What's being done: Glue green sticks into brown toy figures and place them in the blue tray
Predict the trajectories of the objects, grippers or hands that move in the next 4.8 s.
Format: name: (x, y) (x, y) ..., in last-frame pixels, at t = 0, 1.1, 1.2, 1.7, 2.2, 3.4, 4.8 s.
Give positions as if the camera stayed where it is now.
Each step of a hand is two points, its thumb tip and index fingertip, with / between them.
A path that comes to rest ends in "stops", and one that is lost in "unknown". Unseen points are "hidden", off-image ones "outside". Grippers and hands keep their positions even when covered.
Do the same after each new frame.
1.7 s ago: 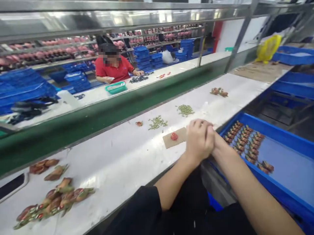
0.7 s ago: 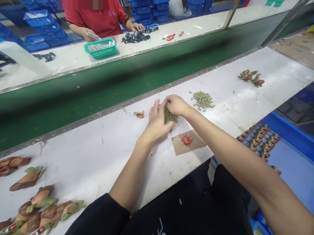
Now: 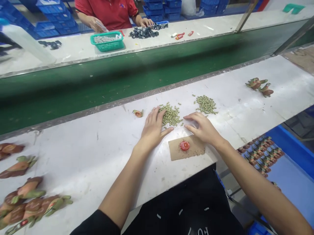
brown and green toy figure: (54, 205) (62, 210) (73, 206) (119, 177) (195, 177) (162, 165) (176, 164)
small clear glue bottle: (246, 114) (246, 114) (246, 114) (246, 114) hidden (217, 133) (205, 147)
small green stick: hidden hidden hidden hidden (202, 150) (166, 155) (183, 156)
left hand: (172, 129)/(166, 111) (71, 213)/(61, 214) (79, 210)/(74, 209) (128, 174)/(115, 174) (203, 166)/(201, 160) (165, 156)/(167, 158) (181, 160)/(182, 159)

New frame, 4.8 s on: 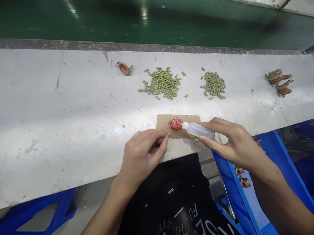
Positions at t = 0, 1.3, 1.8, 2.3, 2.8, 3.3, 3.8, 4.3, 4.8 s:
brown and green toy figure: (158, 142) (161, 152) (175, 157) (169, 151) (167, 149) (170, 145) (173, 145) (173, 148) (171, 150)
small clear glue bottle: (199, 131) (237, 119) hidden hidden hidden hidden hidden hidden hidden
small green stick: (168, 135) (170, 138) (193, 150) (187, 123) (182, 123) (186, 132) (185, 134) (182, 137) (181, 137)
left hand: (165, 139)/(167, 138) (168, 139)/(172, 145) (191, 149)/(192, 160) (175, 145)/(177, 143) (173, 147)/(175, 142) (177, 144)/(178, 136) (181, 145)/(182, 138) (181, 148)/(182, 138) (179, 152)/(183, 139)
right hand: (198, 136)/(197, 134) (231, 115)/(236, 113) (191, 151)/(189, 148) (188, 122)/(185, 125) (186, 123)/(181, 126) (185, 131)/(187, 131) (185, 134)/(186, 133) (182, 136)/(180, 136) (183, 137)/(180, 140)

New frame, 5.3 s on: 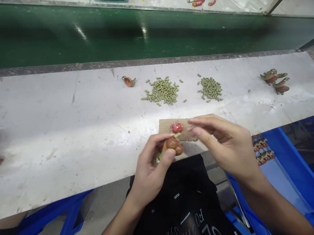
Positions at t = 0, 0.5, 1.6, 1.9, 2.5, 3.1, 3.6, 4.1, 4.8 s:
brown and green toy figure: (171, 148) (164, 141) (165, 142) (164, 141) (164, 143) (174, 144) (177, 147) (182, 155) (220, 172)
small green stick: (177, 135) (166, 129) (165, 127) (161, 128) (161, 131) (172, 133) (177, 135) hidden hidden
small green stick: (185, 101) (185, 101) (181, 140) (185, 124) (180, 124) (185, 137) (187, 139) (188, 147) hidden
left hand: (172, 146)/(174, 137) (166, 137)/(170, 137) (178, 139)/(167, 135) (170, 142)/(169, 140) (173, 145)/(172, 140) (186, 148)/(184, 144) (187, 150)/(186, 142) (191, 159)/(192, 147) (228, 176)/(223, 172)
right hand: (193, 126)/(188, 121) (187, 103)/(182, 103) (179, 141)/(180, 139) (187, 126)/(184, 127) (183, 125)/(180, 128) (184, 136)/(185, 135) (186, 139)/(185, 139) (196, 147)/(189, 148) (228, 180)/(219, 168)

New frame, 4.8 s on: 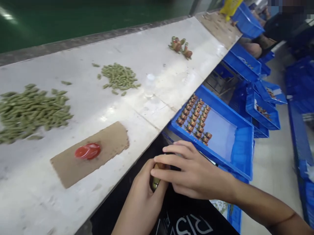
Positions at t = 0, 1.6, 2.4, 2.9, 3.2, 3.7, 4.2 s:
brown and green toy figure: (158, 175) (210, 131) hidden hidden hidden hidden hidden
small green stick: hidden hidden hidden (65, 129) (62, 129) (50, 216) (76, 207)
left hand: (169, 170)/(168, 165) (146, 188)/(145, 176) unknown
right hand: (171, 173)/(155, 172) (212, 113)/(212, 117) (62, 131)/(65, 132) (71, 128)/(72, 125) (61, 132)/(64, 130) (61, 209)/(39, 222) (82, 203)/(70, 214)

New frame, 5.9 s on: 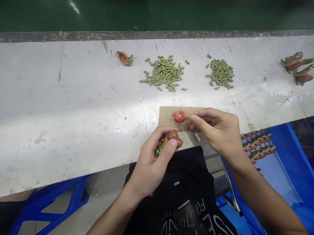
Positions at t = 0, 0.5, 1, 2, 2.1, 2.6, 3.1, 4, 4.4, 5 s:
brown and green toy figure: (169, 141) (171, 141) (173, 141) (182, 143) (182, 142) (184, 142) (184, 145) (179, 134) (159, 132) (167, 129)
small green stick: (188, 117) (192, 118) (193, 119) (196, 132) (195, 131) (193, 132) (192, 135) (182, 123) (166, 117) (171, 117)
small green stick: hidden hidden hidden hidden hidden hidden hidden hidden (214, 88) (189, 131)
left hand: (176, 137)/(179, 134) (180, 136)/(180, 132) (182, 134)/(181, 134) (192, 141)/(190, 135) (192, 141)/(190, 135) (194, 143)/(192, 136) (194, 148)/(192, 138) (178, 133)/(179, 127) (161, 117)/(170, 125) (187, 132)/(173, 125)
right hand: (188, 116)/(189, 118) (195, 119)/(194, 121) (195, 119)/(195, 122) (193, 131)/(197, 131) (193, 131)/(197, 131) (193, 134)/(194, 133) (194, 136)/(192, 138) (220, 97)/(212, 90) (217, 91)/(210, 92) (190, 129)/(190, 130)

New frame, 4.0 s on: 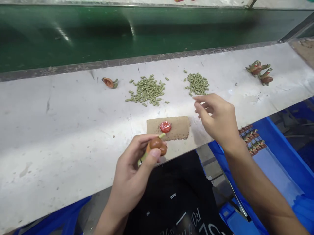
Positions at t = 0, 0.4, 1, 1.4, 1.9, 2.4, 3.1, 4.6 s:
brown and green toy figure: (155, 148) (140, 147) (150, 143) (151, 144) (147, 145) (148, 145) (149, 146) (162, 147)
small green stick: (162, 136) (147, 133) (153, 132) (156, 131) (152, 131) (153, 132) (154, 133) (164, 134)
small green stick: hidden (194, 98) (169, 142) (168, 144) (172, 127) (171, 126) (172, 129) (175, 140)
left hand: (159, 145)/(161, 139) (140, 135)/(153, 139) (167, 144)/(156, 138) (167, 142)/(157, 137) (152, 143)/(156, 139) (152, 143)/(156, 141) (153, 144)/(157, 141) (174, 149)/(170, 144)
right hand: (196, 107)/(189, 102) (197, 101)/(192, 101) (170, 141)/(169, 142) (165, 146)/(167, 142) (168, 127)/(173, 129) (168, 127)/(173, 127) (174, 129)/(173, 127) (171, 143)/(177, 140)

